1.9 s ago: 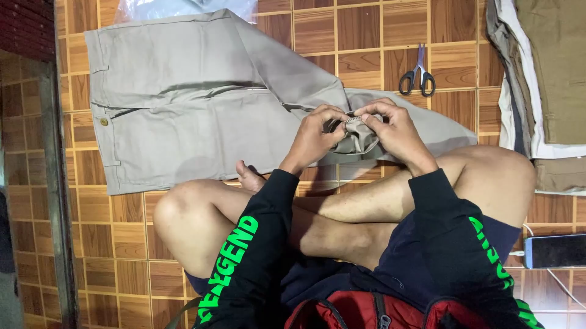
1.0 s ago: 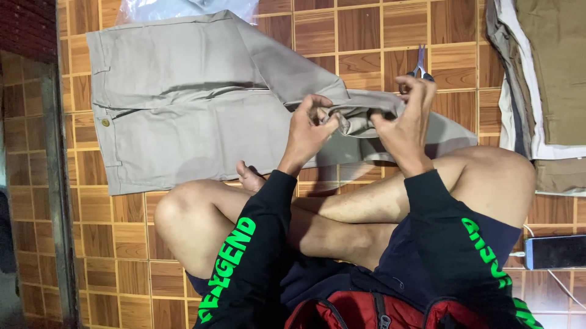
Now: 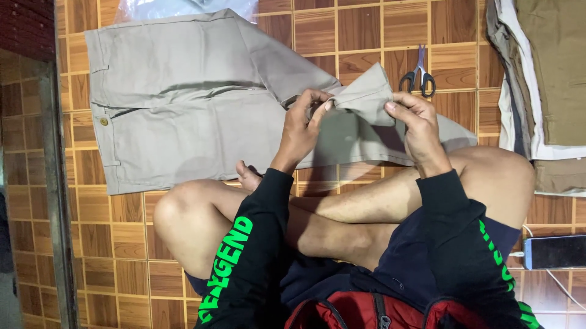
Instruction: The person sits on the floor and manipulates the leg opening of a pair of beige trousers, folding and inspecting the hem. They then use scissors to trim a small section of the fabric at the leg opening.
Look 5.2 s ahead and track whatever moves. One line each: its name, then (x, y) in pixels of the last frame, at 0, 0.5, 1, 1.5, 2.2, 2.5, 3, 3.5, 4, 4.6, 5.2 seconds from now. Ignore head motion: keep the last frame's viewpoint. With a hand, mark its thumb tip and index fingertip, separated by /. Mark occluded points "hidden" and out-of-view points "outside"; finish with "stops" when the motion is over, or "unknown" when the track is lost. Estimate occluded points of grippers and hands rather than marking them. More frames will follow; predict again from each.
left hand: (329, 105)/(327, 100) (334, 121)/(336, 98) (342, 118)/(336, 115) (342, 113)/(329, 94) (346, 133)/(348, 92) (351, 130)/(356, 121) (379, 146)/(363, 110) (370, 150)/(358, 112) (331, 130)/(339, 123) (340, 122)/(345, 128) (334, 121)/(341, 104)
right hand: (389, 103)/(384, 98) (380, 113)/(379, 96) (359, 119)/(356, 115) (367, 115)/(361, 113) (376, 109)/(377, 99) (362, 134)/(361, 116) (380, 116)/(374, 105) (360, 123)/(359, 105) (379, 123)/(371, 114) (362, 120)/(366, 121) (360, 136)/(375, 108)

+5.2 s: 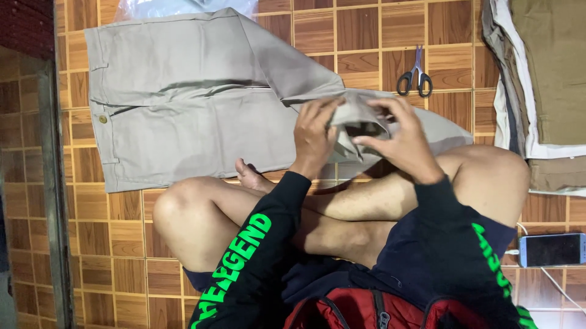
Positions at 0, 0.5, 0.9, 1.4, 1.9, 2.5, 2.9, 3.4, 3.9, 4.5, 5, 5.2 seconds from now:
beige trousers: (247, 102) (236, 107) (235, 109) (238, 111) (255, 109) (274, 97) (256, 100) (249, 107) (246, 110) stops
left hand: (333, 119)/(340, 103) (331, 114)/(329, 97) (325, 110)/(327, 95) (327, 120)/(323, 106) (337, 134)/(337, 102) (338, 104)/(331, 93) (343, 116)/(340, 120) (333, 112)/(333, 112) (352, 132)/(352, 137) (344, 139)/(334, 135) (334, 122)/(339, 127) (337, 127)/(339, 129)
right hand: (359, 133)/(374, 106) (488, 160)/(505, 152) (424, 134)/(441, 109) (345, 170)/(350, 130) (432, 121)/(430, 108) (477, 57)/(489, 32) (368, 201)/(364, 168) (368, 122)/(364, 120) (350, 127)/(356, 124) (348, 130)/(353, 123) (349, 121)/(348, 129) (344, 131)/(347, 132)

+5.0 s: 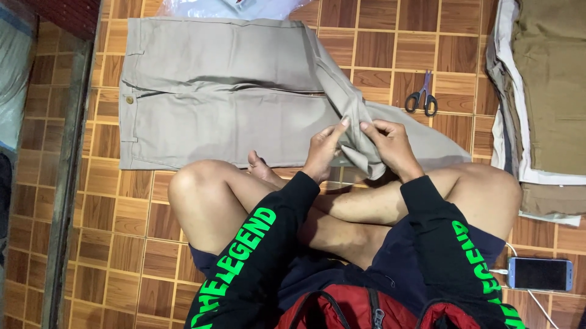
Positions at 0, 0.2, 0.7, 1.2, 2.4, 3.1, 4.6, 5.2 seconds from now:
beige trousers: (269, 103) (268, 103) (269, 103) (265, 103) (256, 98) (249, 94) (236, 95) (236, 97)
left hand: (351, 119)/(353, 126) (352, 126)/(353, 129) (352, 131)/(336, 124) (337, 117)/(325, 118) (326, 100)/(327, 103) (315, 80)/(315, 86) (291, 80)/(292, 87) (277, 74)/(282, 77)
right hand: (362, 124)/(361, 132) (357, 131)/(360, 133) (367, 120)/(367, 115) (362, 123)/(359, 128) (337, 95)/(338, 94) (333, 81)/(338, 78) (311, 69)/(307, 78) (297, 57)/(299, 67)

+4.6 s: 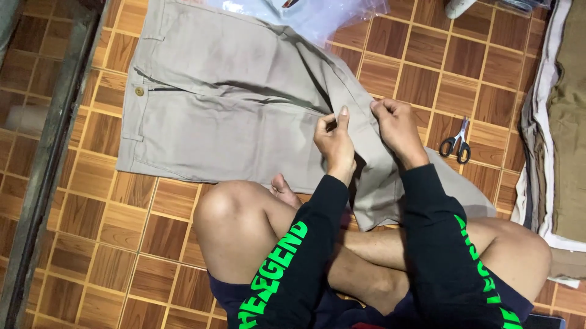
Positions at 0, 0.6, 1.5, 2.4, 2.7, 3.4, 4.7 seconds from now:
beige trousers: (279, 114) (276, 115) (278, 113) (315, 125) (322, 128) (352, 141) (342, 134)
left hand: (344, 110)/(341, 116) (329, 100)/(332, 103) (340, 93)/(333, 104) (356, 127)/(352, 132) (398, 193)/(361, 158) (407, 162)/(370, 141) (397, 160)/(382, 148)
right hand: (374, 106)/(366, 113) (355, 86)/(355, 97) (393, 81)/(382, 97) (407, 230)/(417, 190) (392, 211)/(395, 196) (473, 216)/(462, 196) (443, 221)/(438, 211)

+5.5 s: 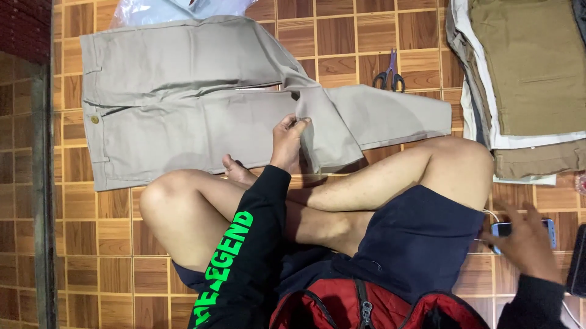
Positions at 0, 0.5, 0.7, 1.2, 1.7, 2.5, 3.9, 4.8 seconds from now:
left hand: (308, 119)/(305, 117) (308, 120)/(306, 116) (308, 120)/(305, 115) (313, 141)/(302, 111) (313, 119)/(305, 118) (319, 126)/(316, 124) (316, 114)/(304, 98) (312, 100)/(311, 104)
right hand: (479, 235)/(496, 203) (480, 244)/(498, 215) (480, 245)/(498, 216) (361, 159)/(363, 132) (337, 119)/(341, 119) (342, 117)/(345, 110) (326, 115)/(324, 114) (337, 112)/(337, 112)

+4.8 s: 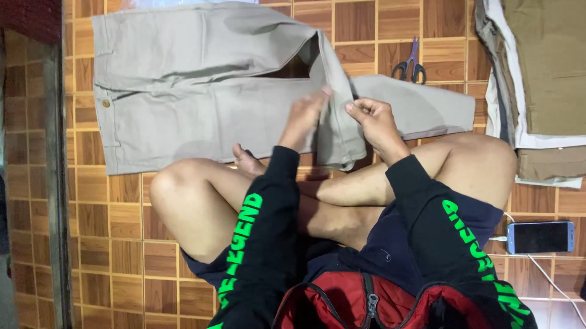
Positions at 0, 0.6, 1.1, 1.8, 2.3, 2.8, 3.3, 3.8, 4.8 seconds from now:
beige trousers: (253, 91) (249, 93) (246, 92) (249, 79) (243, 78) (227, 79) (220, 90) (249, 88) (235, 88)
left hand: (325, 92)/(324, 96) (332, 106)/(321, 103) (306, 94)/(285, 82) (305, 72)/(297, 78) (304, 68)/(305, 70) (264, 64)/(263, 66) (263, 82)/(258, 87) (224, 71)/(228, 75) (288, 96)/(272, 106)
right hand: (351, 105)/(350, 105) (364, 96)/(362, 105) (362, 90)/(374, 89) (347, 67)/(365, 84) (324, 61)/(324, 69) (326, 63)/(323, 46) (320, 74)/(325, 63) (338, 97)/(345, 95) (308, 73)/(309, 67)

